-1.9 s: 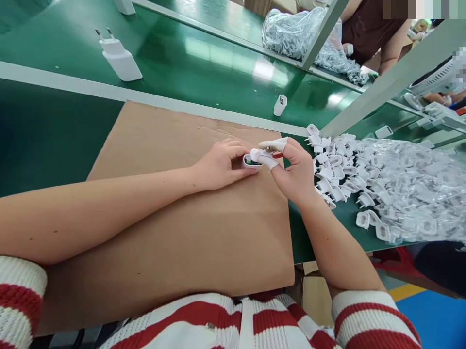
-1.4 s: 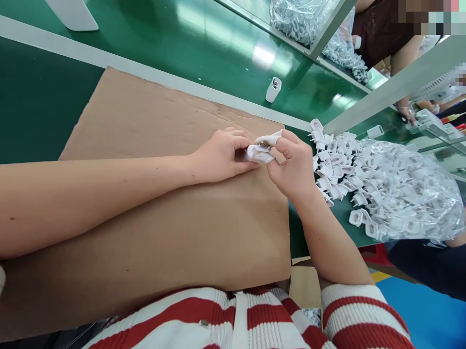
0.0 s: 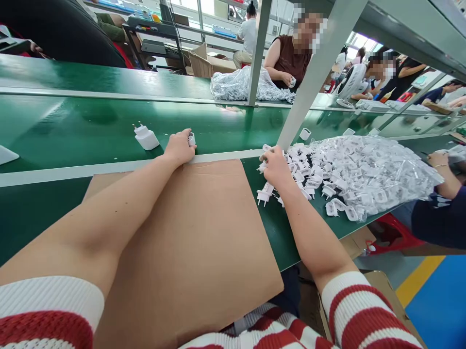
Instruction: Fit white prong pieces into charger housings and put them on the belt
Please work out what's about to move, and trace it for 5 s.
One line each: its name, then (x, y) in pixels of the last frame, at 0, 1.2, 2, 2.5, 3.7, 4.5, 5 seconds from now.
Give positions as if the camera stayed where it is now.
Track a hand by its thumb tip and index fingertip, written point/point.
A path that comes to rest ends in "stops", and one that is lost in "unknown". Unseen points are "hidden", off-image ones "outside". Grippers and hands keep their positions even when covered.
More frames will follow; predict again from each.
white charger housing: (191, 141) (219, 193) (217, 194) (214, 198) (210, 184) (176, 141) (167, 144)
white prong piece: (265, 155) (199, 191) (203, 192) (204, 194) (202, 173) (173, 134) (161, 137)
white prong piece: hidden hidden hidden hidden (266, 162) (250, 173) (248, 178)
left hand: (209, 146)/(192, 134) (228, 201)/(223, 196) (227, 200)/(221, 198) (221, 197)/(222, 197) (217, 183)/(216, 184) (188, 144)/(177, 141) (224, 146)/(204, 133)
right hand: (268, 168)/(260, 162) (228, 189)/(220, 186) (235, 190)/(223, 187) (232, 188)/(223, 193) (265, 161)/(266, 150) (247, 179)/(245, 166) (241, 187)/(243, 172)

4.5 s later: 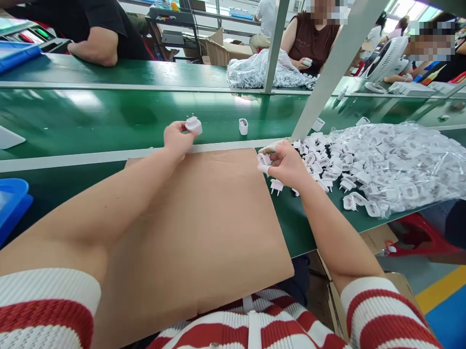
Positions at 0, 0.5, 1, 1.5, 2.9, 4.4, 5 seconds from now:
white prong piece: (191, 120) (182, 122) (182, 122) (182, 122) (182, 122) hidden hidden
white charger housing: (243, 126) (243, 126) (237, 147) (224, 178) (225, 182) (135, 141) (135, 141)
white prong piece: (264, 162) (263, 166) (259, 166) (241, 174) (243, 173) (119, 130) (119, 130)
white charger housing: hidden hidden hidden (278, 130) (278, 130) (239, 127) (238, 176)
white prong piece: hidden hidden hidden hidden hidden (273, 157) (246, 172)
left hand: (205, 132)/(195, 129) (239, 134)/(220, 121) (239, 152)/(237, 146) (247, 187)/(242, 184) (242, 179)/(238, 182) (242, 133)/(239, 127) (254, 182)/(247, 182)
right hand: (261, 167)/(259, 154) (255, 174)/(257, 160) (259, 164)/(259, 158) (247, 175)/(246, 172) (256, 176)/(253, 182) (275, 162)/(272, 149) (256, 174)/(240, 169)

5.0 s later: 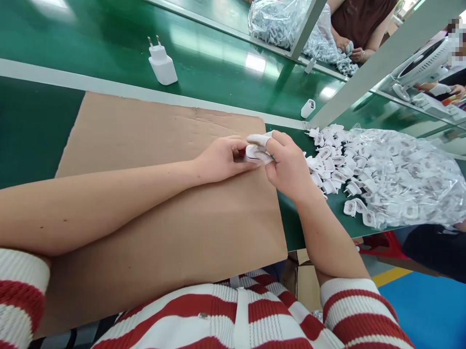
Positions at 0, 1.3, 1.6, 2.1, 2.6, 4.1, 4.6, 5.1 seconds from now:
white charger housing: (252, 154) (260, 159) (245, 91) (234, 74) (234, 74) (234, 74) hidden hidden
white prong piece: (256, 150) (257, 147) (224, 79) (193, 62) (193, 62) hidden hidden hidden
white charger housing: (308, 109) (308, 109) (308, 109) (308, 109) (263, 105) (231, 159) (230, 160) (236, 159)
white prong piece: hidden hidden (290, 174) (283, 149) (274, 161) (239, 156) (237, 157) (243, 155)
left hand: (262, 165)/(251, 162) (261, 166)/(256, 158) (230, 105)/(222, 94) (267, 100)/(242, 66) (259, 116)/(258, 103) (246, 170)/(242, 167) (248, 168)/(241, 166) (249, 166)/(239, 166)
right hand: (265, 156)/(249, 145) (268, 155)/(262, 125) (302, 178)/(280, 165) (292, 158)/(286, 148) (279, 165)/(263, 165) (253, 155)/(245, 147) stops

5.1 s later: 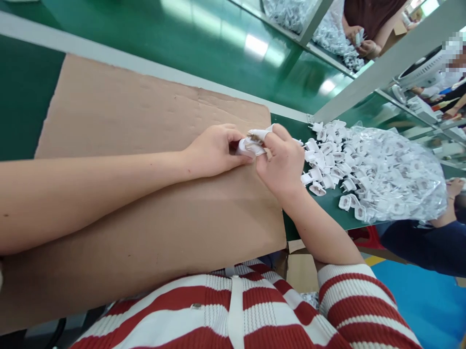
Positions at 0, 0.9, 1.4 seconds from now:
white charger housing: (245, 147) (235, 80) (230, 46)
white prong piece: (250, 144) (236, 71) (226, 26)
right hand: (261, 147)/(252, 139) (286, 143)/(284, 139) (269, 143)/(268, 120)

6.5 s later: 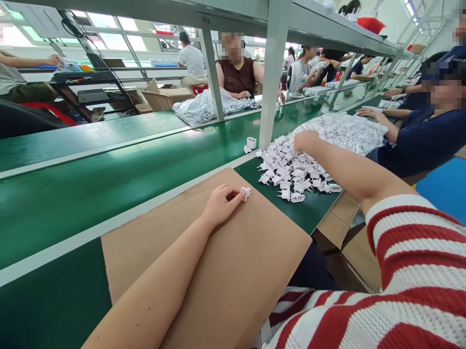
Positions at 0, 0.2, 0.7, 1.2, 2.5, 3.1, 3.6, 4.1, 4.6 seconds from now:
white prong piece: (245, 193) (248, 201) (249, 212) (249, 212) (246, 216) (230, 208) stops
white charger housing: (251, 143) (251, 143) (251, 143) (251, 143) (213, 196) (232, 212) stops
white prong piece: (248, 149) (248, 149) (233, 151) (240, 187) hidden hidden hidden hidden hidden
left hand: (244, 193)/(243, 198) (247, 197)/(246, 204) (242, 195)/(244, 198) (224, 187)/(219, 178) (224, 197)/(217, 190) (243, 213)/(238, 212) (243, 215)/(234, 220) (242, 216)/(232, 221) (240, 213)/(235, 216)
right hand: (282, 143)/(288, 139) (264, 153)/(262, 150) (234, 158)/(233, 147) (249, 192)/(238, 189) (247, 219)/(237, 218) (239, 202)/(227, 200) (236, 203)/(221, 204) (236, 202)/(222, 206) (236, 204)/(231, 207)

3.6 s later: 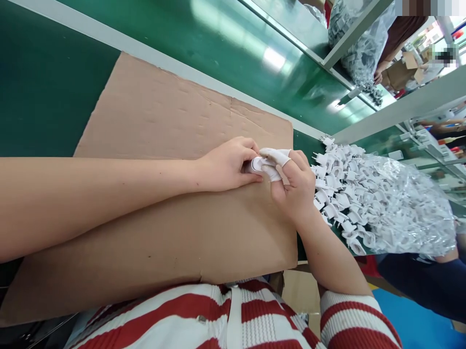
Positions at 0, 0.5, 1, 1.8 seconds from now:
white prong piece: (259, 164) (259, 163) (259, 163) (257, 149)
left hand: (267, 183)/(254, 177) (263, 182)/(252, 177) (264, 178)/(257, 174) (274, 181)/(271, 138)
right hand: (274, 167)/(262, 151) (275, 166)/(260, 154) (271, 166)/(263, 163) (274, 174)/(276, 159)

